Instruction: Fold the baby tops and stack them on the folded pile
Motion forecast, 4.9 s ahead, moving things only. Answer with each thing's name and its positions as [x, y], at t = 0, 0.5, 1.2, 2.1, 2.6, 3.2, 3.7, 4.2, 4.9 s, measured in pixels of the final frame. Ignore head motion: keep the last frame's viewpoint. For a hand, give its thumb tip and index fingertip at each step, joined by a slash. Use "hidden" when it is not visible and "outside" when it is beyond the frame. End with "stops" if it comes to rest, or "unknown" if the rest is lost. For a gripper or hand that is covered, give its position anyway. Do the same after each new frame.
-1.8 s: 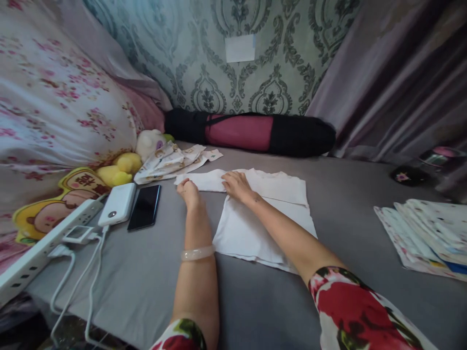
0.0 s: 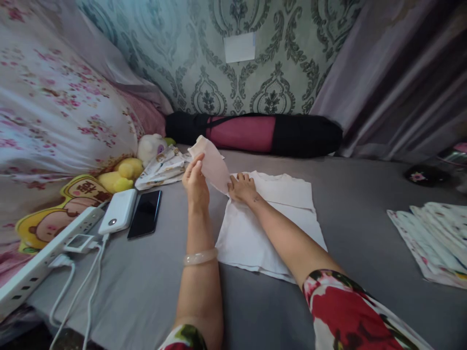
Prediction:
white long-sleeved baby top: [259, 222] [267, 229] [269, 227] stops
left hand: [201, 162]/[203, 155] [257, 169]/[257, 160] [236, 184]/[239, 173] [234, 190]/[237, 186] [269, 192]/[268, 184] [255, 185]/[249, 176] [250, 184]/[245, 176] [265, 189]/[261, 178] [268, 207]/[268, 193]
right hand: [229, 184]/[231, 179] [258, 174]/[253, 176] [278, 186]/[278, 181] [291, 189]/[292, 180] [273, 192]/[268, 183] [283, 190]/[287, 181] [283, 189]/[289, 183] [279, 186]/[279, 178] [276, 204]/[271, 191]

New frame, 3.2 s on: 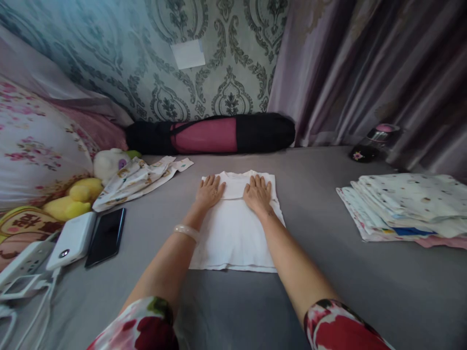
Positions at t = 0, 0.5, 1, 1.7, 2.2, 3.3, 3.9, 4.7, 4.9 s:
left hand: [223, 184]/[218, 177] [219, 185]/[215, 178] [233, 187]/[230, 177] [235, 204]/[236, 191] [233, 206]/[233, 193] [216, 253]/[218, 236] [229, 272]/[234, 263] [235, 262]/[232, 263] [225, 264]/[225, 262]
right hand: [248, 185]/[253, 176] [249, 184]/[255, 177] [245, 182]/[246, 174] [242, 200]/[238, 188] [243, 204]/[240, 191] [273, 252]/[266, 228] [253, 277]/[247, 270] [252, 269]/[251, 262] [275, 260]/[266, 259]

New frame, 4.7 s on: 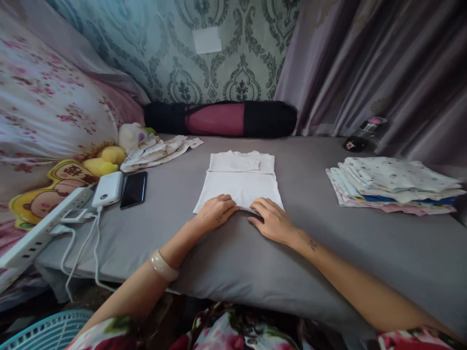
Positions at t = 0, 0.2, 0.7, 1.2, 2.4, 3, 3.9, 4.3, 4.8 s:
white long-sleeved baby top: [241, 182] [241, 181] [241, 176] [243, 169] stops
left hand: [238, 208]/[235, 212] [231, 209]/[230, 211] [203, 192]/[204, 194] [209, 159]/[212, 159] unknown
right hand: [251, 215]/[250, 212] [269, 211]/[262, 212] [281, 194]/[279, 197] [277, 165]/[276, 167] [273, 158]/[274, 160] [273, 158]/[275, 160] [241, 162]/[239, 157] stops

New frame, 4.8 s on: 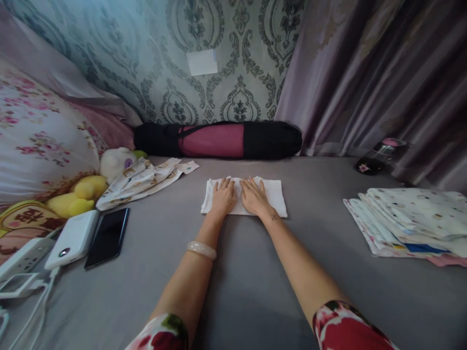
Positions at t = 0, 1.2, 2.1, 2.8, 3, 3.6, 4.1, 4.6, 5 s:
left hand: [233, 191]/[234, 183] [240, 194]/[238, 186] [228, 188]/[223, 184] [218, 188]/[214, 182] [216, 189]/[213, 183] [228, 190]/[224, 184] [229, 190]/[225, 185] [240, 195]/[237, 187] [214, 185]/[215, 181]
right hand: [244, 192]/[241, 182] [246, 194]/[246, 185] [256, 188]/[258, 181] [268, 186]/[273, 181] [270, 187]/[273, 181] [257, 189]/[261, 181] [256, 188]/[260, 181] [249, 193]/[251, 185] [240, 190]/[241, 183]

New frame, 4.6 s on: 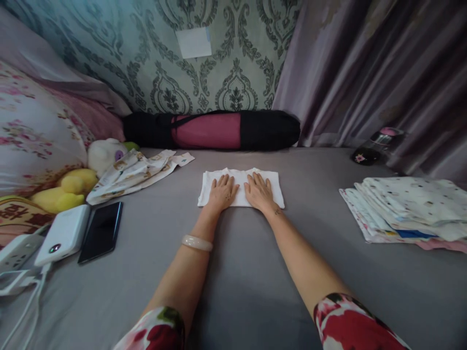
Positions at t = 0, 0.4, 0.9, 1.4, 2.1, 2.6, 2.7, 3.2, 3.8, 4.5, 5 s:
white long-sleeved baby top: [241, 189] [241, 189] [241, 189] [241, 189] [241, 189] [241, 189] [241, 189] [241, 189] [242, 190] [239, 188] [244, 170]
left hand: [237, 186]/[234, 179] [211, 176]/[211, 173] [200, 177]/[202, 175] [197, 176]/[201, 174] [196, 175]/[200, 172] [204, 174]/[207, 171] [209, 175]/[212, 171] [225, 181]/[226, 175] [217, 177]/[220, 178] [216, 175]/[217, 173] [210, 155]/[211, 155]
right hand: [246, 184]/[248, 176] [237, 182]/[239, 174] [228, 182]/[231, 175] [218, 183]/[223, 174] [204, 184]/[205, 174] [221, 174]/[226, 168] [236, 172]/[243, 166] [248, 176]/[252, 168] [263, 174]/[257, 172] [263, 175]/[261, 169] [280, 157]/[275, 154]

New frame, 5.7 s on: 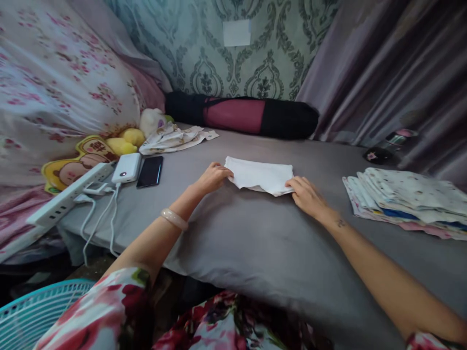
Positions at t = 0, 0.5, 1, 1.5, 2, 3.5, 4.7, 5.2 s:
left hand: [223, 177]/[234, 179] [240, 174]/[238, 175] [258, 174]/[259, 166] [255, 171]/[252, 166] [248, 169]/[244, 165] [224, 167]/[228, 162] [221, 164]/[227, 160] [231, 168]/[232, 162]
right hand: [296, 191]/[285, 188] [284, 185]/[277, 185] [261, 175]/[259, 166] [266, 172]/[265, 165] [270, 172]/[272, 167] [243, 173]/[247, 164] [225, 168]/[227, 161] [240, 168]/[241, 160]

